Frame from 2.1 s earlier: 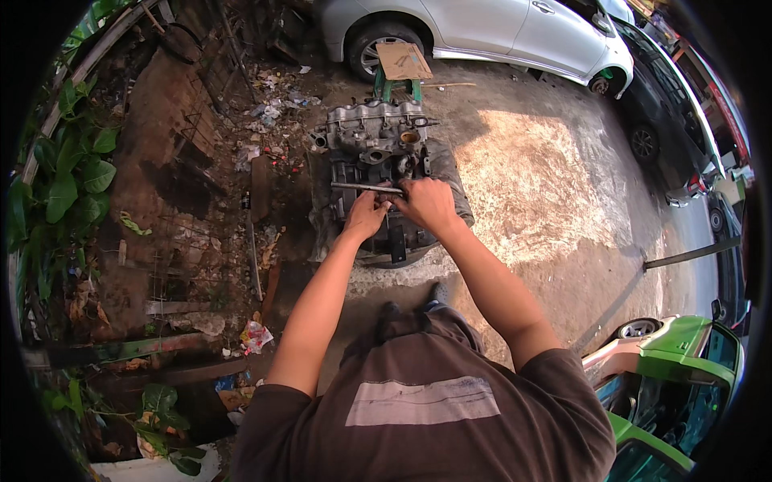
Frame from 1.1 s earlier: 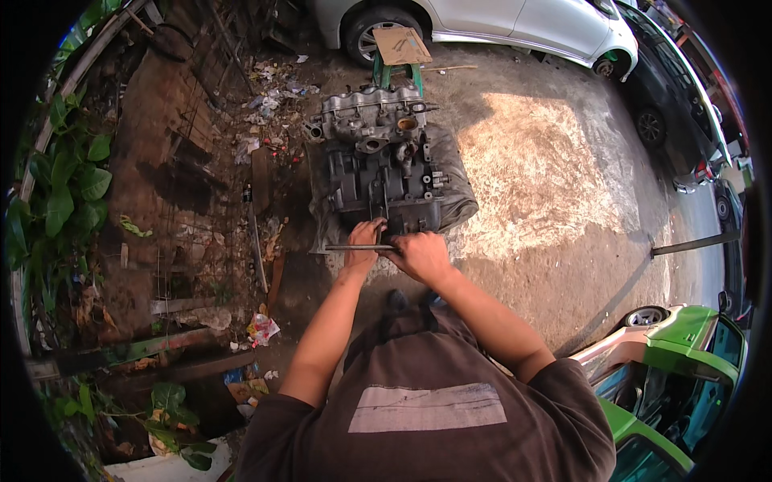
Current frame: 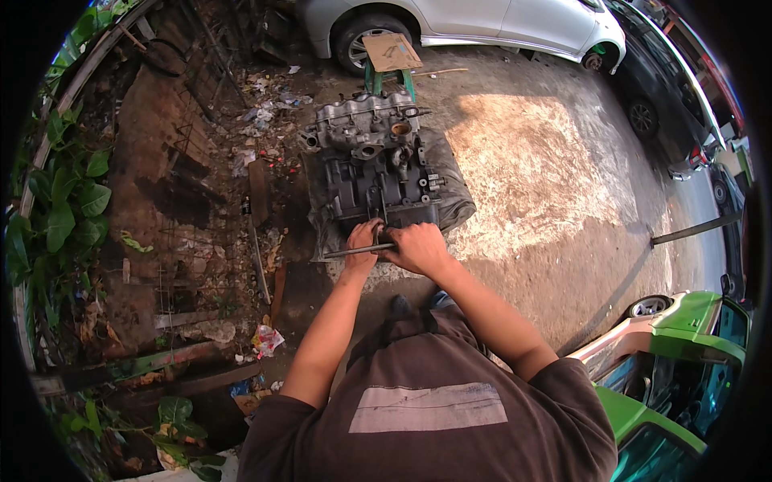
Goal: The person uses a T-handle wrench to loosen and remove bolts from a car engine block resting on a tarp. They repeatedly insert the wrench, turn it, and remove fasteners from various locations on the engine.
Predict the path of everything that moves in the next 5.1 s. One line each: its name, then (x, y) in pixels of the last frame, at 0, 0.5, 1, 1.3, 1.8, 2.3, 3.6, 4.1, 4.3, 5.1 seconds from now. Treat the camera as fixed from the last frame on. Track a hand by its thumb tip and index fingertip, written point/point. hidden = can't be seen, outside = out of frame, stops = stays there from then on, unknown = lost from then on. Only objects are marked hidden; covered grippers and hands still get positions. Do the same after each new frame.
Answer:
metal T-handle wrench: (379, 242) (382, 237) (377, 229) (375, 220) (379, 216) (379, 213) (388, 200) (390, 200) stops
left hand: (379, 230)/(380, 221) (383, 222)/(383, 216) (382, 214)/(380, 209) (377, 198)/(372, 191) (379, 196)/(375, 190) stops
right hand: (383, 248)/(393, 236) (387, 245)/(398, 237) (381, 243)/(390, 237) (384, 233)/(388, 228) (376, 229)/(385, 226) (366, 215)/(377, 215) (375, 192)/(385, 202) (383, 188)/(390, 195) (392, 187)/(392, 200) (405, 191)/(404, 206)

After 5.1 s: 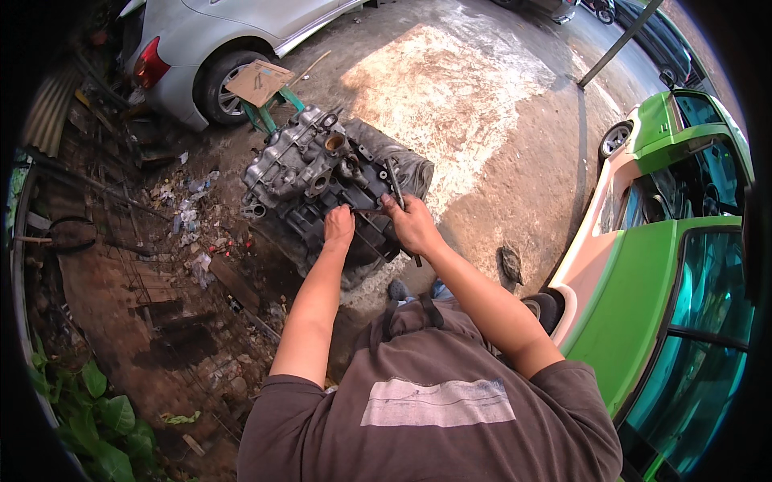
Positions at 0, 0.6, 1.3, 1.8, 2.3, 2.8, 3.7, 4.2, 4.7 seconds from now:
left hand: (352, 213)/(348, 211) (350, 214)/(347, 208) (354, 220)/(349, 214) (354, 216)/(351, 210) (354, 215)/(351, 211) (355, 214)/(353, 210) (356, 217)/(355, 209) (361, 227)/(363, 219) (362, 227)/(363, 219)
right hand: (386, 196)/(391, 209) (396, 190)/(395, 209) (399, 186)/(403, 191) (405, 185)/(401, 193) (406, 185)/(403, 192) (417, 185)/(409, 194) (418, 192)/(406, 200) (382, 195)/(382, 208) (380, 212)/(383, 212)

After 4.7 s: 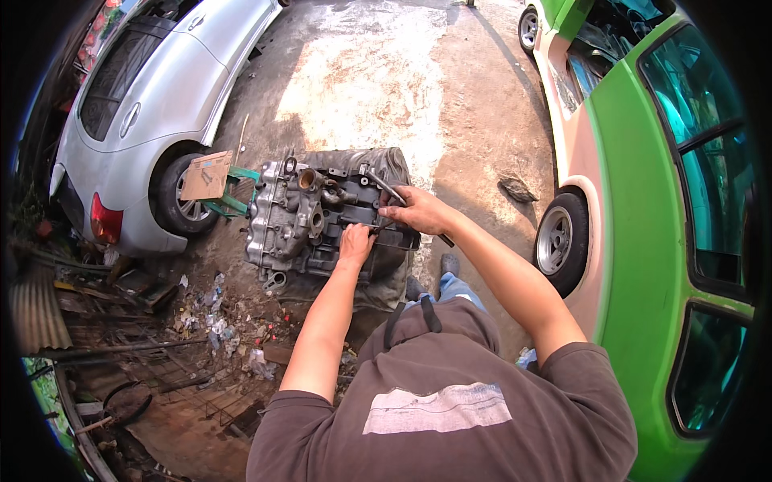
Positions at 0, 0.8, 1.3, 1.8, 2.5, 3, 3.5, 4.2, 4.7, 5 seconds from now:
metal T-handle wrench: (386, 223) (392, 219) (395, 220) (396, 220) (396, 219) (397, 220) (400, 219) (404, 219) stops
right hand: (382, 210)/(386, 209) (395, 213)/(393, 213) (397, 202)/(389, 202) (399, 197)/(391, 196) (405, 192)/(395, 189) (406, 188)/(398, 187) (414, 185)/(406, 188) (429, 190)/(439, 163) (435, 188)/(430, 168) (434, 201)/(417, 175)

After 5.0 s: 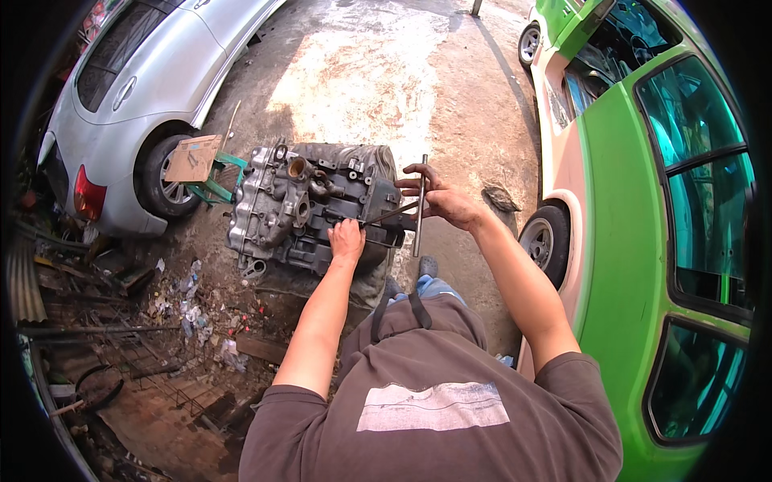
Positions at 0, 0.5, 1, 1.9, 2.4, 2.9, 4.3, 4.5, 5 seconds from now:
right hand: (423, 199)/(408, 173) (411, 212)/(431, 179) (422, 216)/(427, 204) (410, 217)/(420, 208) (408, 220)/(417, 211) (397, 219)/(402, 210) (382, 206)/(391, 209) (392, 187)/(393, 206) (403, 187)/(398, 203)

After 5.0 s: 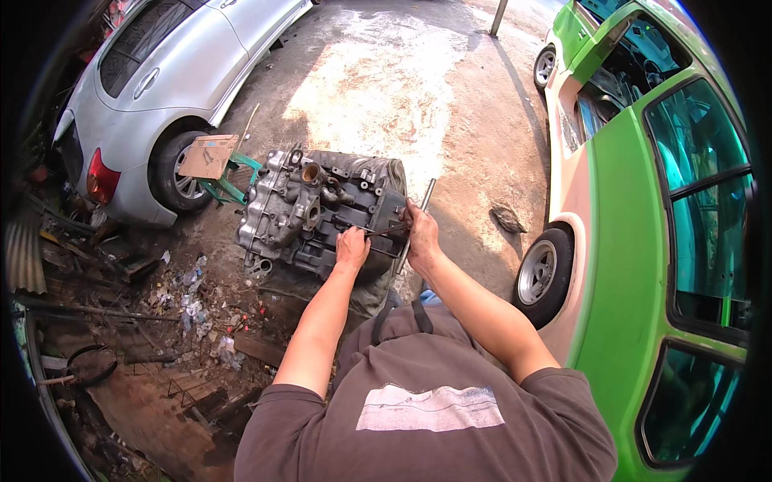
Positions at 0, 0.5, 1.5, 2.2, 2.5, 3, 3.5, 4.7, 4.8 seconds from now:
metal T-handle wrench: (390, 231) (381, 231) (450, 205) (439, 223) (411, 257) (386, 300) (380, 295) (336, 322) (338, 321)
left hand: (367, 240)/(363, 233) (354, 245)/(348, 239) (377, 212)/(377, 210) (367, 245)/(370, 244) (349, 285)/(353, 284) (327, 317)/(332, 315) (322, 305)/(320, 302) (342, 308)/(339, 296) (342, 308)/(339, 295)
right hand: (412, 199)/(406, 213) (411, 193)/(416, 213) (499, 185)/(505, 193) (483, 188)/(490, 197) (454, 216)/(459, 225) (433, 263)/(438, 274) (423, 264)/(423, 277) (344, 369)/(359, 353) (342, 367)/(356, 352)

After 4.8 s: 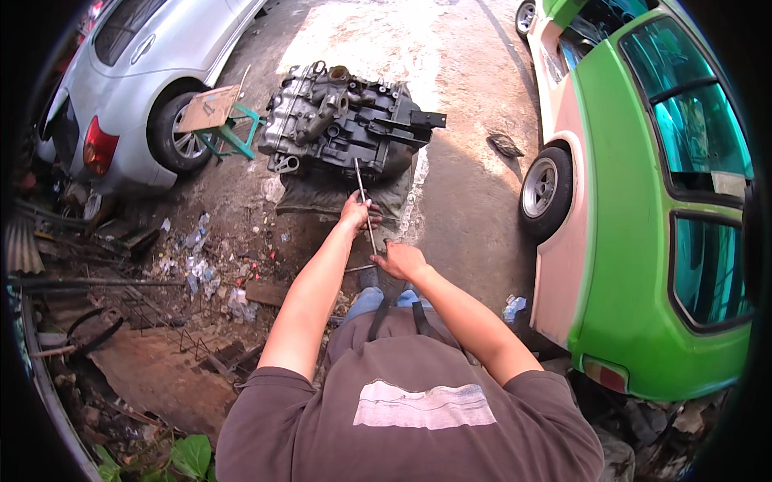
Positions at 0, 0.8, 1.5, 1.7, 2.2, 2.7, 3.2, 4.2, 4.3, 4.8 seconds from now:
metal T-handle wrench: (367, 211) (356, 221) (357, 224) (357, 224) (359, 223) (359, 223) (359, 226) (352, 222) stops
left hand: (369, 199)/(364, 190) (359, 212)/(356, 201) (360, 214)/(357, 204) (359, 214)/(357, 205) (359, 215)/(360, 207) (358, 215)/(358, 209) (344, 263)/(339, 270) (331, 262)/(322, 271) stops
right hand: (377, 255)/(389, 241) (350, 266)/(360, 258) (348, 267)/(360, 259) (347, 267)/(360, 260) (350, 269)/(361, 256) (353, 269)/(362, 264) (349, 268)/(363, 275) (338, 263)/(348, 274) stops

